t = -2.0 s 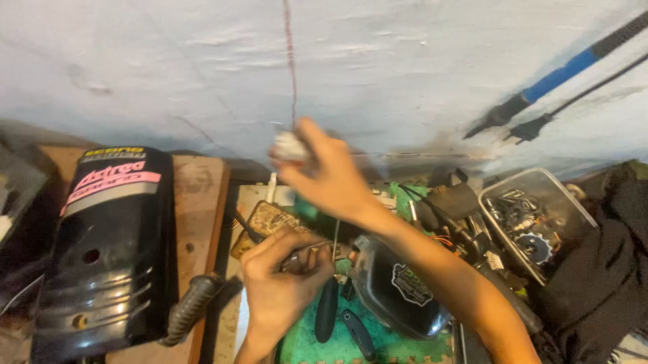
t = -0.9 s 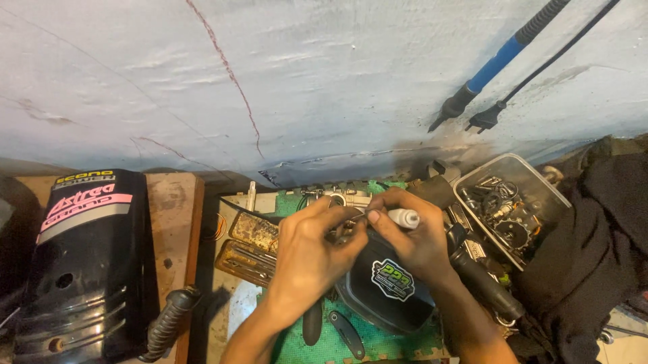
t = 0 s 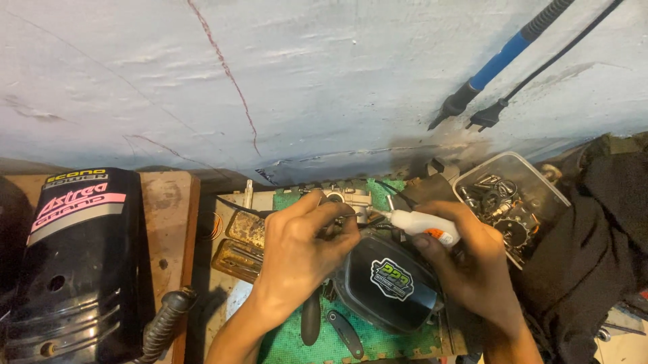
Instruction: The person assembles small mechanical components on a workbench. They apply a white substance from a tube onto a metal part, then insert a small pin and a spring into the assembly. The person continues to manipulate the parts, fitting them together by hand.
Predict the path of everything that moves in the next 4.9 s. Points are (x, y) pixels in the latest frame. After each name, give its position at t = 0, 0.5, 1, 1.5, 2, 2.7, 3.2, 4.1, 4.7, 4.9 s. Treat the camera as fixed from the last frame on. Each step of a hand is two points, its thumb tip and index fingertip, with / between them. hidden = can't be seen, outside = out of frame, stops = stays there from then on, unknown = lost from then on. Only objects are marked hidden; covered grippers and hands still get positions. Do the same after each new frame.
small white glue bottle: (423, 226) (416, 227) (412, 229) (412, 231) (431, 233) (416, 234) (420, 234) (386, 173) (151, 205) (142, 207)
small metal assembly with black cable: (333, 227) (333, 232) (332, 235) (335, 237) (331, 242) (331, 243) (331, 243) (329, 242) (291, 320) (271, 329)
left hand: (353, 226)/(348, 206) (349, 226)/(343, 211) (347, 224)/(343, 209) (348, 225)/(344, 210) (346, 225)/(342, 215) (345, 226)/(339, 213) (346, 226)/(340, 213) (345, 227)/(339, 218) (314, 309)/(306, 294) (293, 311)/(288, 298)
right hand: (416, 237)/(424, 209) (409, 236)/(425, 209) (408, 239)/(419, 210) (405, 240)/(419, 211) (422, 232)/(436, 212) (408, 233)/(419, 225) (412, 231)/(420, 223) (387, 187)/(390, 163) (165, 215)/(143, 192) (155, 220)/(137, 200)

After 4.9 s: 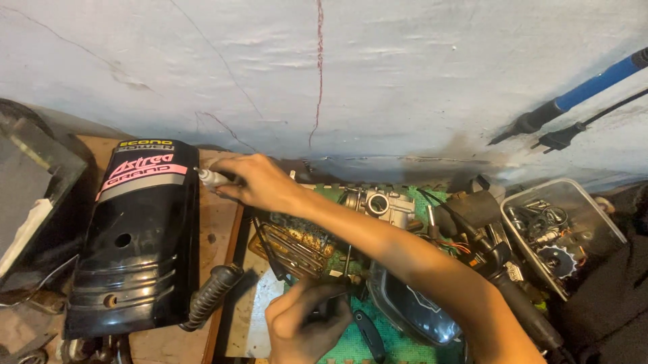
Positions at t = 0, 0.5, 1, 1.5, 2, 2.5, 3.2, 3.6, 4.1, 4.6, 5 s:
small metal assembly with black cable: (320, 311) (344, 234) (387, 255) (366, 244) (366, 225) (376, 237) (375, 234) (392, 238) (399, 242) (393, 236) (388, 229)
left hand: (340, 298)/(339, 285) (368, 217)/(363, 201) (411, 218)/(408, 215) (395, 213)/(393, 201) (390, 197)/(391, 188) (401, 205)/(403, 193) (399, 206)/(400, 194) (410, 204)/(416, 188) (412, 212)/(423, 194) (417, 204)/(420, 193) (417, 202)/(415, 192)
right hand: (217, 193)/(205, 172) (362, 156)/(352, 146) (424, 230)/(422, 213) (413, 221)/(408, 212) (437, 209)/(429, 215) (411, 212)/(414, 196) (410, 212)/(415, 198) (451, 220)/(459, 195) (445, 207)/(451, 196) (466, 202)/(455, 195) (427, 209)/(433, 199)

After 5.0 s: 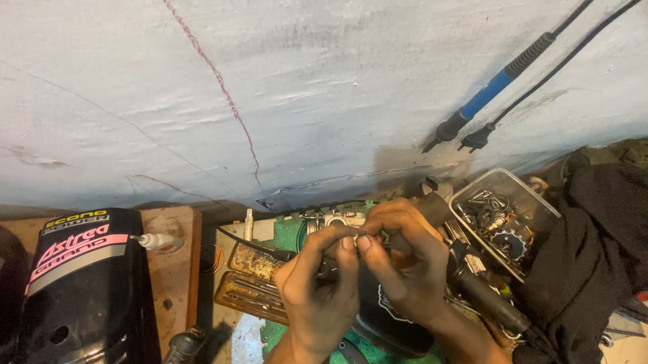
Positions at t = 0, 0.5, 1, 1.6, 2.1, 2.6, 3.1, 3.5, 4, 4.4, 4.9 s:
small metal assembly with black cable: (327, 271) (331, 272) (342, 280) (344, 287) (345, 293) (329, 272) (318, 274) (313, 263) (287, 253) (252, 286) (284, 318)
left hand: (350, 237)/(346, 228) (355, 239)/(353, 231) (367, 248)/(363, 236) (371, 254)/(370, 246) (370, 258)/(362, 255) (354, 244)/(350, 238) (349, 245)/(344, 231) (341, 243)/(337, 234) (315, 230)/(313, 225) (269, 256)/(268, 249) (299, 293)/(285, 285)
right hand: (364, 239)/(367, 229) (371, 231)/(373, 219) (377, 241)/(380, 228) (390, 245)/(386, 228) (377, 252)/(376, 241) (384, 244)/(380, 220) (359, 241)/(359, 228) (355, 251)/(355, 239) (370, 251)/(374, 246) (381, 315)/(380, 304) (376, 363)/(354, 281)

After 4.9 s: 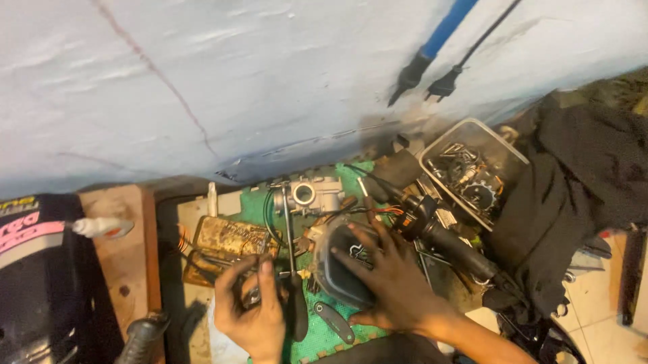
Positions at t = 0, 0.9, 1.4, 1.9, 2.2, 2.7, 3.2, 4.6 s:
small metal assembly with black cable: (252, 293) (220, 328) (216, 324) (202, 275) (202, 245) (195, 300) (224, 284) (251, 240)
left hand: (267, 266)/(251, 260) (229, 303)/(227, 294) (224, 297)/(229, 287) (213, 244)/(214, 237) (211, 207)/(218, 194) (216, 266)/(209, 256) (234, 257)/(216, 245) (278, 206)/(280, 193)
right hand: (355, 327)/(328, 248) (328, 290)/(309, 270) (300, 295)/(298, 285) (275, 239)/(249, 247) (282, 289)/(277, 291) (265, 260)/(249, 248) (269, 216)/(262, 212) (371, 173)/(358, 146)

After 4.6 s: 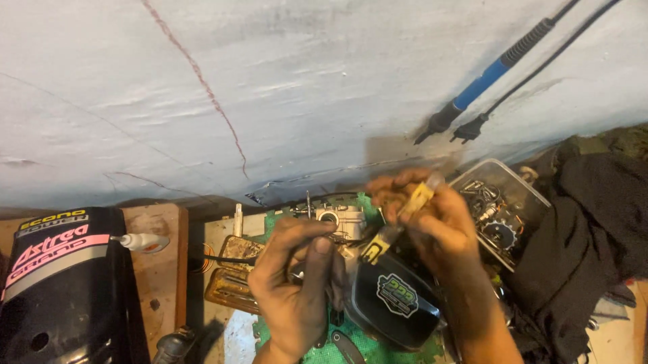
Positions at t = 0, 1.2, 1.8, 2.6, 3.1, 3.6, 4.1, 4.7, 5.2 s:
small metal assembly with black cable: (302, 271) (325, 269) (320, 267) (319, 279) (320, 271) (323, 268) (326, 280) (323, 292) (316, 293)
yellow utility knife: (401, 221) (367, 232) (357, 230) (342, 251) (345, 245) (348, 242) (354, 237) (362, 234) (378, 226)
left hand: (327, 241)/(329, 230) (330, 216)/(337, 210) (326, 216)/(334, 211) (323, 249)/(330, 241) (322, 241)/(330, 233) (320, 235)/(327, 228) (323, 229)/(329, 223) (330, 230)/(341, 224) (332, 239)/(340, 239)
right hand: (407, 215)/(393, 187) (367, 240)/(356, 210) (358, 234)/(357, 209) (347, 254)/(345, 234) (349, 251)/(344, 226) (344, 249)/(341, 223) (350, 244)/(345, 226) (357, 239)/(363, 208) (358, 247)/(357, 219)

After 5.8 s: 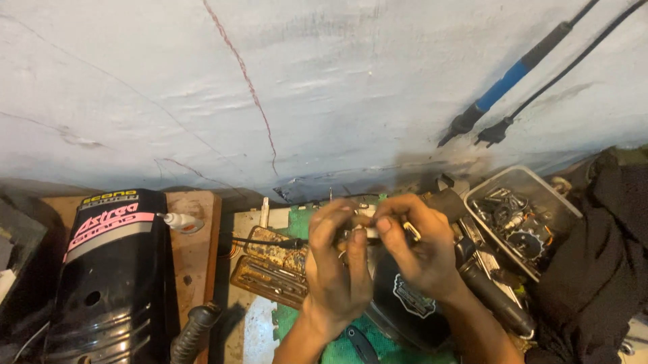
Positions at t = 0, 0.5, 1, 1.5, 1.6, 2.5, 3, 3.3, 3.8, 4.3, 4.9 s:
small metal assembly with black cable: (340, 249) (308, 252) (306, 254) (304, 262) (304, 262) hidden hidden hidden hidden hidden hidden
yellow utility knife: (409, 230) (410, 225) (408, 231) (404, 231) (405, 232) (369, 225) (388, 220) (388, 224) (377, 238) hidden hidden
thin metal pin: (371, 222) (371, 220) (368, 226) (368, 227) (366, 229) (354, 225) (348, 222) (351, 229) (350, 233) (349, 239) (348, 239)
left hand: (353, 232)/(341, 215) (319, 274)/(310, 248) (314, 255)/(298, 236) (340, 317)/(333, 290) (366, 328)/(357, 303) (328, 220)/(329, 214) (339, 222)/(336, 218) (335, 223)/(333, 215) (339, 231)/(341, 231) (336, 233)/(332, 228) (341, 236)/(336, 232)
right hand: (382, 220)/(380, 214) (385, 216)/(381, 212) (382, 220)/(377, 216) (379, 222)/(376, 220) (377, 223)/(374, 222) (370, 220)/(369, 198) (360, 226)/(355, 212) (361, 231)/(362, 223) (389, 228)/(378, 223) (368, 246)/(371, 228) (365, 244)/(365, 229)

